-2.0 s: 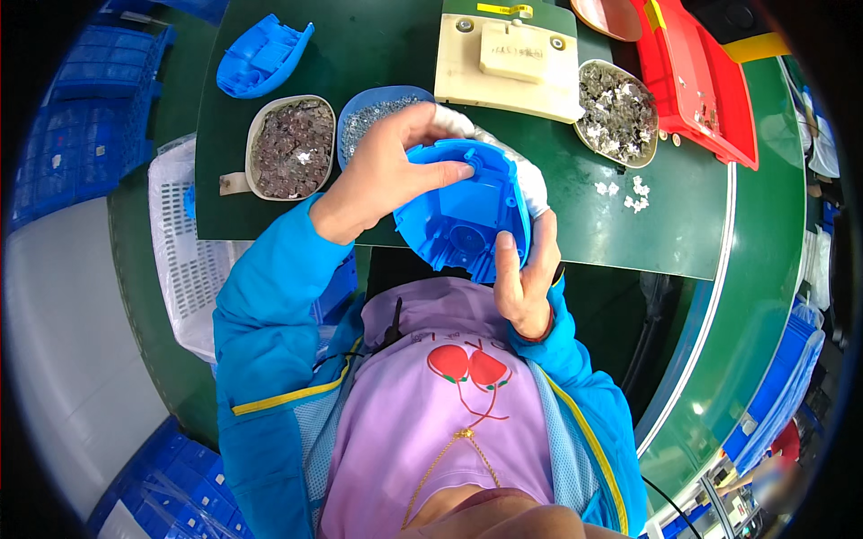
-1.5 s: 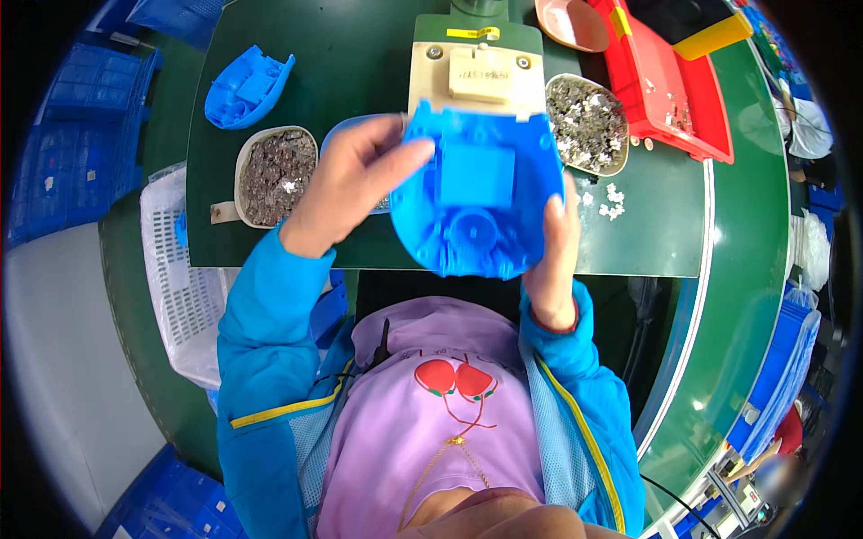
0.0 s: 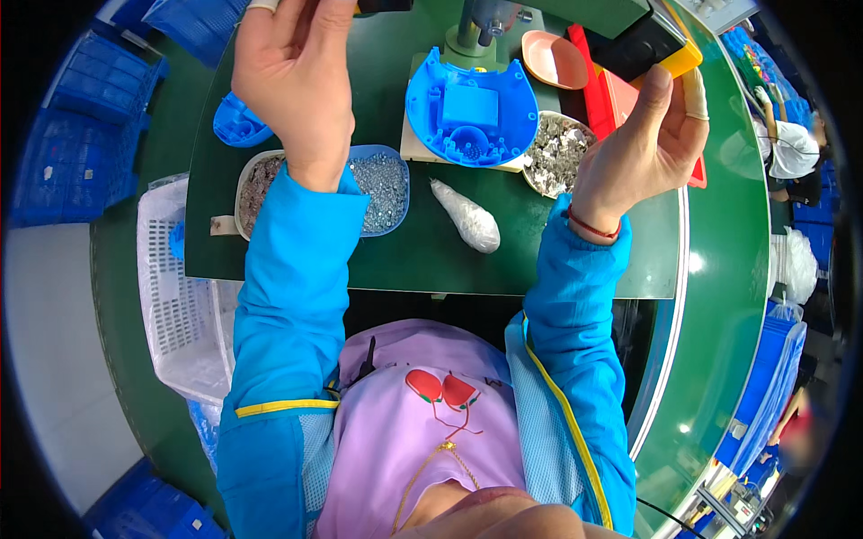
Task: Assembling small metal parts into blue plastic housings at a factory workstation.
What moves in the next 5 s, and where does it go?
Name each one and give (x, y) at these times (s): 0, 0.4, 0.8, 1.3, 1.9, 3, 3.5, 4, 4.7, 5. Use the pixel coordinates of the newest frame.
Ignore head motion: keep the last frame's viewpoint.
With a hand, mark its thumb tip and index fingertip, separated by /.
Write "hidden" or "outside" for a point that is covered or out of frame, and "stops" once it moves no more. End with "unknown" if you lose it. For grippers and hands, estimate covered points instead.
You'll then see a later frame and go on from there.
blue plastic housing: (471, 112) (471, 112) (471, 112) (475, 176) (470, 215) (458, 226) (447, 228) (483, 199) (520, 191) (494, 207)
small metal contact plate: hidden hidden hidden hidden hidden hidden (306, 179) (419, 229) (464, 214) hidden
left hand: outside outside (305, 34)/(325, 12) (419, 217)/(435, 143) (294, 193)/(284, 181) (279, 187)/(275, 185) (288, 186)/(292, 175) (402, 228)/(408, 213) (457, 222)/(450, 220) (454, 241)/(430, 164)
right hand: (658, 77)/(687, 68) (663, 80)/(686, 71) (687, 139)/(669, 99) (548, 183)/(537, 164) (518, 205)/(525, 182) (507, 218)/(515, 183) (491, 219)/(506, 182) (507, 214)/(558, 177) (505, 224)/(588, 207) (498, 240)/(557, 201)

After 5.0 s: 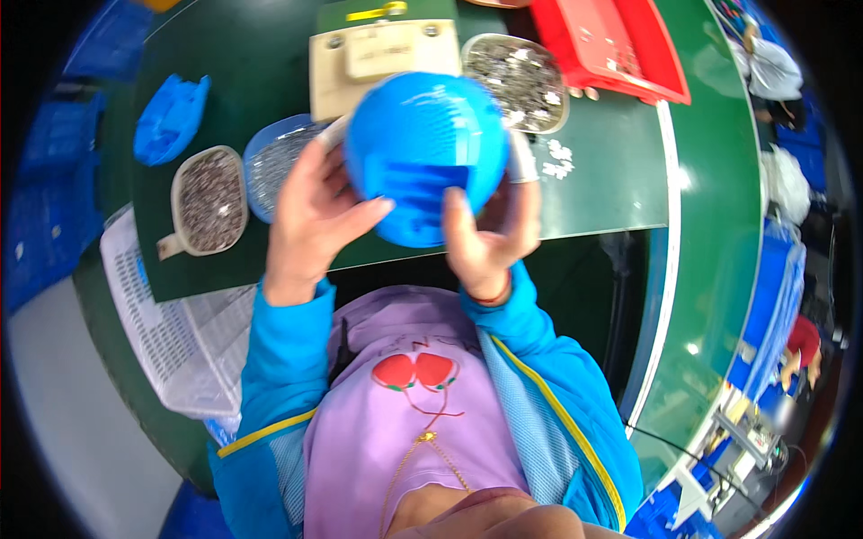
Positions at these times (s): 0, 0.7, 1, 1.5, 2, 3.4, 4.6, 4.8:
blue plastic housing: (426, 156) (405, 182) (392, 182) (383, 197) (199, 121) outside stops
blue plastic housing: (171, 119) (171, 119) (171, 119) (171, 119) (171, 119) (298, 197) (388, 232) (391, 233)
small metal spring contact: hidden (525, 173) (469, 173) hidden hidden hidden hidden hidden
left hand: (392, 205)/(353, 119) (411, 223)/(339, 142) (428, 235)/(336, 147) (414, 241)/(333, 158) (231, 124)/(215, 91) (243, 211)/(240, 193) (280, 129)/(272, 122) (272, 133)/(263, 129)
right hand: (450, 190)/(515, 133) (521, 181)/(534, 173) (476, 189)/(484, 176) (436, 240)/(469, 197) (498, 271)/(524, 147) (362, 227)/(369, 150) (437, 221)/(433, 189) (438, 222)/(435, 185)

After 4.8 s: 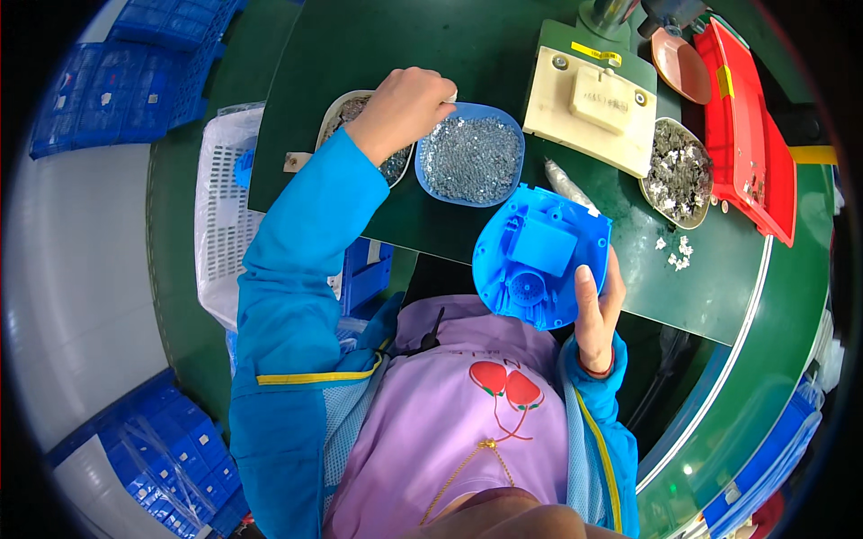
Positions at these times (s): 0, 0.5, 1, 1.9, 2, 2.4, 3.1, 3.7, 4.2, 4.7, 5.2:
blue plastic housing: (542, 257) (527, 243) (530, 237) (536, 237) (566, 223) (602, 101) (629, 108) (629, 108) (617, 99) (592, 236) (575, 215)
left hand: (448, 109)/(440, 101) (527, 197)/(530, 186) (536, 200)/(532, 185) (547, 189)/(557, 161) (532, 141)/(540, 149) (561, 33)/(567, 66) outside outside (558, 55)/(552, 53) (534, 257)/(584, 238) (402, 133)/(392, 118)
right hand: (581, 265)/(586, 231) (553, 255)/(567, 235) (544, 257)/(575, 219) (565, 256)/(584, 224) (626, 231)/(623, 197) (676, 104)/(655, 126) unknown

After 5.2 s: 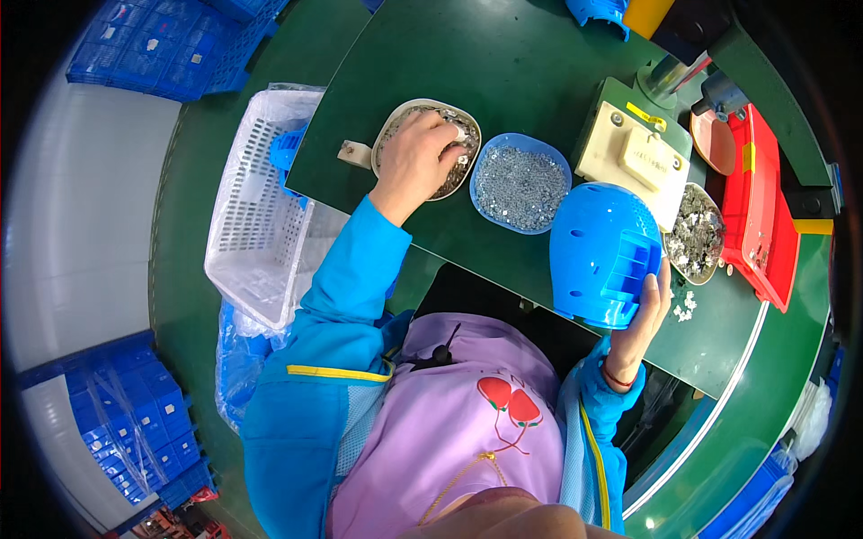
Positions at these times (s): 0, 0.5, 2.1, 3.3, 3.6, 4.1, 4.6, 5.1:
blue plastic housing: (605, 256) (593, 256) (659, 255) (630, 268) (626, 266) (620, 270) (514, 24) outside
small metal contact plate: hidden (436, 135) (599, 247) hidden hidden hidden hidden hidden
small metal spring contact: hidden hidden hidden (674, 319) (643, 291) hidden hidden hidden
left hand: (460, 150)/(455, 133) (435, 136)/(435, 126) (592, 254)/(594, 245) (595, 293)/(584, 208) (599, 314)/(579, 207) (601, 307)/(580, 212) (509, 14)/(476, 11) (592, 9)/outside
right hand: (656, 275)/(654, 243) (637, 275)/(644, 240) (629, 285)/(704, 283) (668, 320)/(686, 322) (637, 298)/(655, 294) (613, 320)/(643, 300) (614, 311)/(618, 280) (591, 259)/(593, 228)

